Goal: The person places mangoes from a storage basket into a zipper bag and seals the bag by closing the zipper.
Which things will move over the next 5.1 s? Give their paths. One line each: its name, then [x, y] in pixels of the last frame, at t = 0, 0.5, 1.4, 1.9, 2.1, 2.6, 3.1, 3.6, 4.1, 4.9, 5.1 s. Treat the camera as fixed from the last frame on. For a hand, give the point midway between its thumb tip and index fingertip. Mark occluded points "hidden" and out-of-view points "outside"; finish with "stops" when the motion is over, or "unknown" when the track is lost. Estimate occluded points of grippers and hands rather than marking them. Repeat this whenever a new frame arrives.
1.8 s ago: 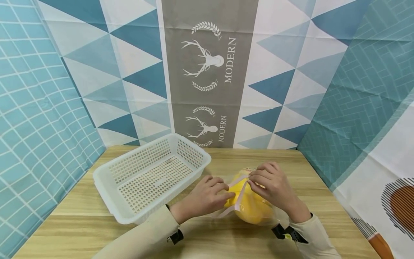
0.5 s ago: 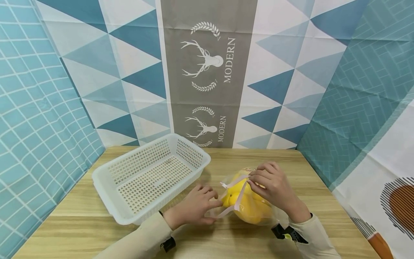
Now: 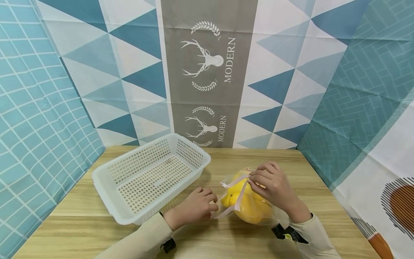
clear zipper bag of mangoes: [248, 199] [249, 199] [246, 195] [237, 190] [234, 190] [228, 192] [224, 193] stops
left hand: [208, 214] [211, 211] [205, 192] [198, 178] [196, 173] [195, 162] [197, 157] [200, 162] stops
right hand: [246, 183] [249, 181] [256, 171] [259, 168] [258, 167] [257, 166] [255, 167] [247, 169] [246, 170] [254, 170] [251, 179]

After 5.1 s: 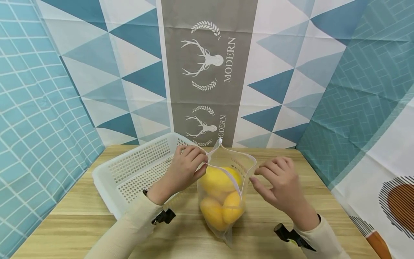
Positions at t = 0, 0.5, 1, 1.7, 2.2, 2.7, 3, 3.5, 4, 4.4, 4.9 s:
clear zipper bag of mangoes: [222, 193] [222, 193] [221, 193] [222, 193] [222, 194] [220, 194] [220, 194] [223, 194] [229, 193] stops
left hand: [202, 163] [203, 164] [204, 165] [199, 162] [200, 147] [201, 147] [200, 148] [196, 152] [191, 158] [189, 161] [186, 165]
right hand: [250, 178] [236, 197] [239, 190] [246, 188] [248, 187] unknown

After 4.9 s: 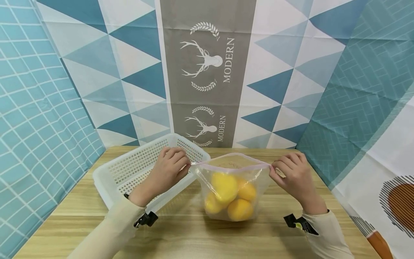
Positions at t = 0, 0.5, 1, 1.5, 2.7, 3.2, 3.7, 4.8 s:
right hand: [271, 167] [272, 166] [272, 167] [273, 169] [261, 170] [244, 173] [219, 175] [191, 172]

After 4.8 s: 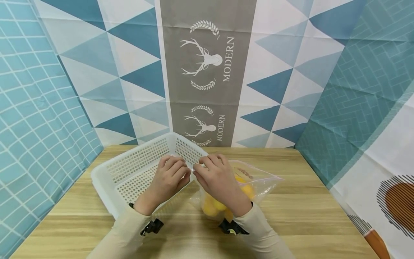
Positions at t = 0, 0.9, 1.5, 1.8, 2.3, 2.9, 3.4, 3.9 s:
right hand: [191, 172] [198, 172] [202, 171] [203, 171] [209, 173] [216, 173] [222, 173] [229, 173]

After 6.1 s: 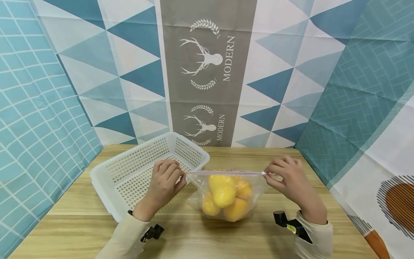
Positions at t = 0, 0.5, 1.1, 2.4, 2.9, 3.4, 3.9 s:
clear zipper bag of mangoes: [228, 194] [227, 194] [227, 195] [229, 193] [230, 194] [234, 202] [234, 197]
left hand: [179, 175] [178, 175] [177, 176] [188, 176] [188, 173] [190, 171] [195, 161]
right hand: [263, 177] [267, 177] [273, 180] [270, 173] [271, 171] [275, 175] [274, 170]

